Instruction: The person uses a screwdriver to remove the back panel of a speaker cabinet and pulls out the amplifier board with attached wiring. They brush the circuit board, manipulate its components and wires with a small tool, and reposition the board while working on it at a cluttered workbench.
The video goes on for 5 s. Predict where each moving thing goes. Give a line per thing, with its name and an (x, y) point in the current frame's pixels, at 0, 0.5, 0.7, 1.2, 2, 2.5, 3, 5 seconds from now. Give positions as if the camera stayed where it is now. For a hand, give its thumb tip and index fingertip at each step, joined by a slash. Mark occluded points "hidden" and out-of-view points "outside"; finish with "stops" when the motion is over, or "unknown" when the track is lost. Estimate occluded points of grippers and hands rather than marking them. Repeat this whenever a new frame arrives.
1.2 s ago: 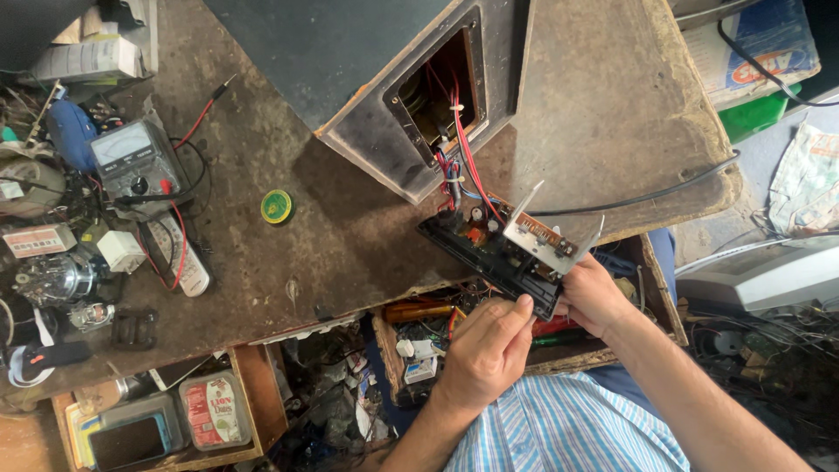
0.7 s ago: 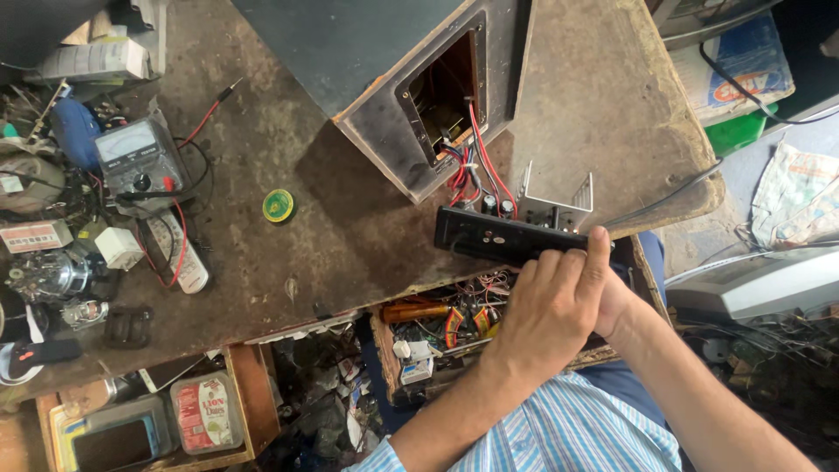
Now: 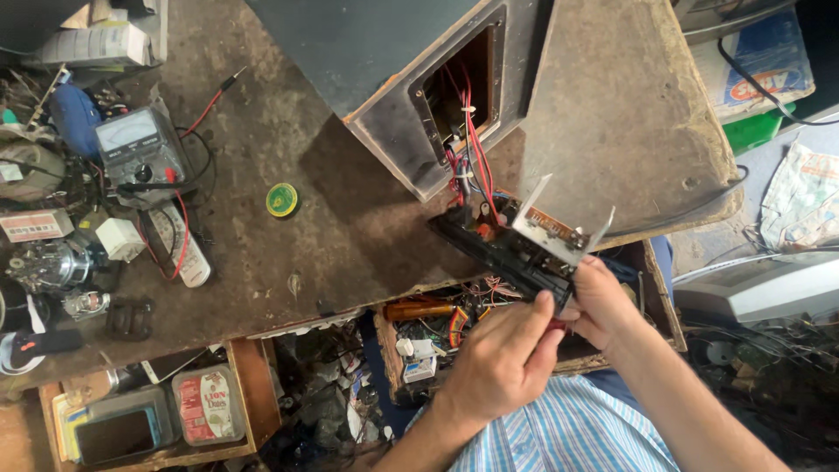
amplifier board with black back panel: (514, 249) (526, 246) (526, 243) (529, 239) (512, 223) (514, 232) (452, 270) (469, 246)
small white-handled tool: hidden hidden hidden hidden (621, 301) (626, 268) (571, 321) hidden
left hand: (559, 338)/(549, 287) (566, 343)/(556, 286) (556, 335)/(541, 288) (462, 227)/(489, 219) (474, 243)/(461, 189) (461, 229)/(472, 198) (479, 243)/(527, 238) (459, 304)/(414, 236)
right hand: (555, 258)/(550, 267) (571, 245)/(564, 251) (574, 248)/(571, 257) (577, 244)/(573, 255) (615, 310)/(615, 294) (591, 282)/(605, 236) (526, 316)/(535, 269) (511, 393)/(497, 359)

